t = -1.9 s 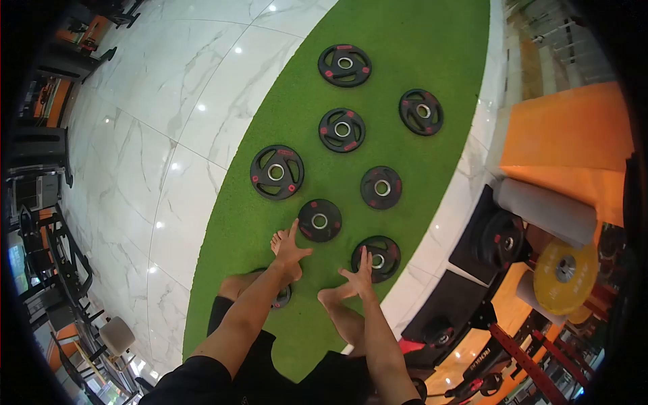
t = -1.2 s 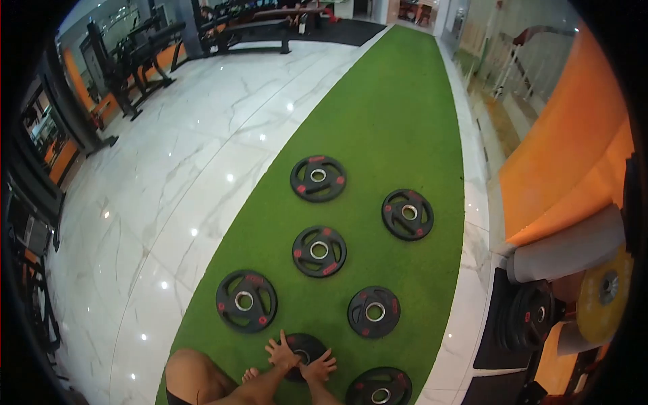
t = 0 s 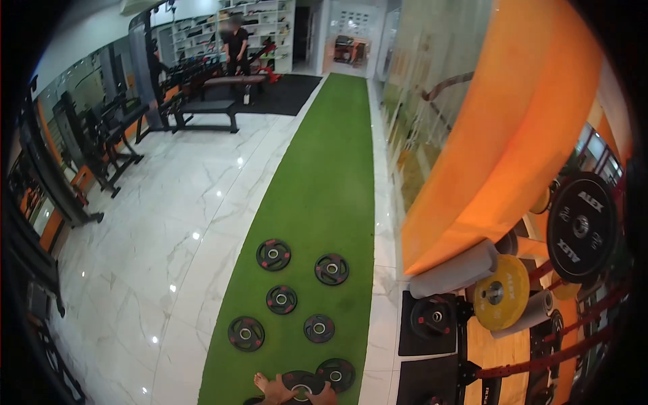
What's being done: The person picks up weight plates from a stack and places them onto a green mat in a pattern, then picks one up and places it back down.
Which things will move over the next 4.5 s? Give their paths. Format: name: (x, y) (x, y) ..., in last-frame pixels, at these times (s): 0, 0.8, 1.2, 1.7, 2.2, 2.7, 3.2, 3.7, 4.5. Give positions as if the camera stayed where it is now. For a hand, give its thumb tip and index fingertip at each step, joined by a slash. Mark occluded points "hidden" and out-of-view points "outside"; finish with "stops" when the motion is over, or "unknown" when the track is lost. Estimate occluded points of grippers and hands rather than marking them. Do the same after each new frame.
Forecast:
small black weight plate: (301, 391) outside outside outside outside outside outside outside outside
left hand: (302, 390)/(280, 374) outside/(334, 388) outside outside outside outside outside outside outside/(441, 396)
right hand: (304, 394)/(328, 382) outside outside outside outside outside outside outside outside

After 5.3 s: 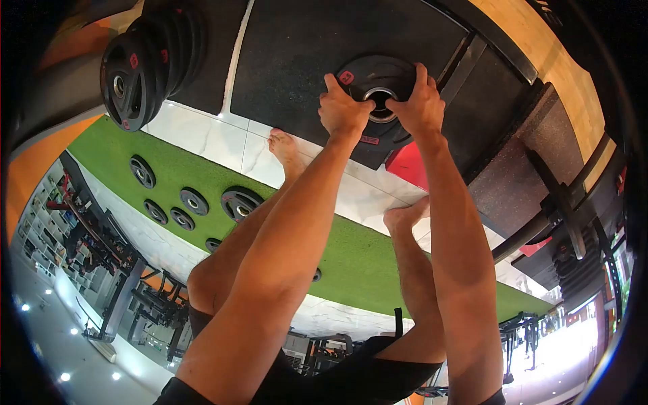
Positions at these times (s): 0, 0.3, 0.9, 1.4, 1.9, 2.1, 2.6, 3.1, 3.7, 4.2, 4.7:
left hand: (372, 105)/(336, 81) (363, 139)/(317, 88) (416, 375)/(422, 337) outside outside outside outside/(254, 391) (249, 393)/(241, 382) (217, 382)/(214, 371) (194, 363)/(192, 354) (178, 353)/(175, 344)
right hand: (392, 102)/(419, 63) (392, 149)/(443, 118) (425, 376)/(486, 362) outside/(479, 391) outside outside outside/(248, 398) (244, 387)/(223, 374) (210, 369)/(194, 352) (190, 355)/(178, 341) (168, 344)/(159, 330)

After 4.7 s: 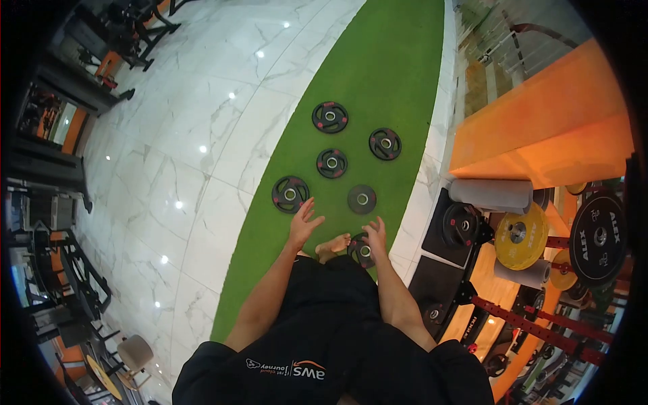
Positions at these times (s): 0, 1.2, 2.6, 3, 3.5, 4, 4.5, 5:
small black weight plate: (361, 198) (361, 198) (362, 200) (356, 205) (358, 215) (374, 233) (379, 263) (368, 335)
left hand: (322, 219)/(312, 198) (378, 187)/(374, 169) (363, 199)/(364, 183) (357, 201)/(358, 188) (361, 211)/(362, 193) (380, 229)/(392, 207) (382, 258)/(404, 246) (371, 333)/(395, 329)
right hand: (364, 227)/(377, 217) (394, 210)/(402, 219) (364, 202)/(376, 209) (360, 206)/(372, 212) (365, 216)/(378, 226) (379, 237)/(390, 256) (378, 268)/(382, 293) (364, 341)/(356, 358)

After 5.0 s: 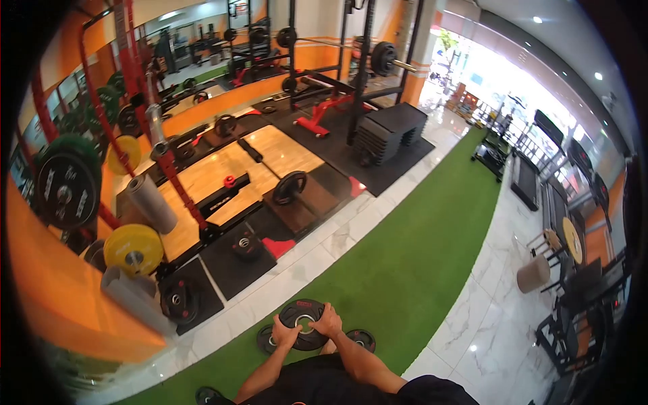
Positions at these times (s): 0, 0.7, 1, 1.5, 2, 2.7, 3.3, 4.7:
small black weight plate: (304, 324) (333, 269) (318, 237) (291, 213) (277, 199) (260, 207) (257, 227) (240, 238)
left hand: (300, 327)/(277, 315) (326, 271)/(310, 256) (314, 239)/(301, 226) (288, 216)/(273, 208) (273, 200)/(257, 197) (260, 212)/(245, 215) (260, 234)/(250, 242) (243, 242)/(236, 250)
right hand: (310, 324)/(326, 305) (337, 268)/(356, 258) (323, 237)/(342, 229) (296, 213)/(311, 203) (281, 200)/(289, 188) (267, 211)/(272, 201) (263, 229)/(261, 219) (244, 239)/(244, 228)

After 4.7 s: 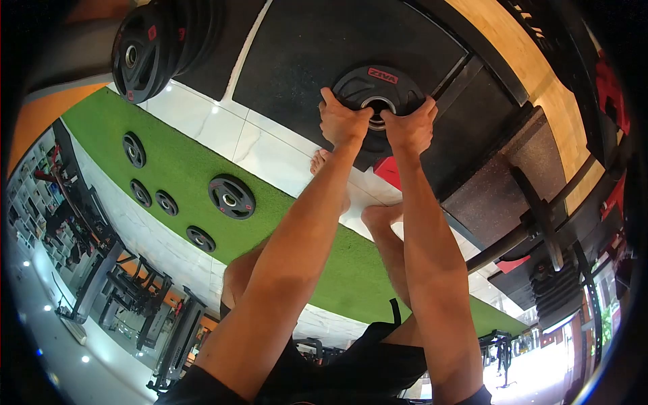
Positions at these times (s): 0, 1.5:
left hand: (372, 111)/(334, 99) outside
right hand: (387, 113)/(428, 97) outside

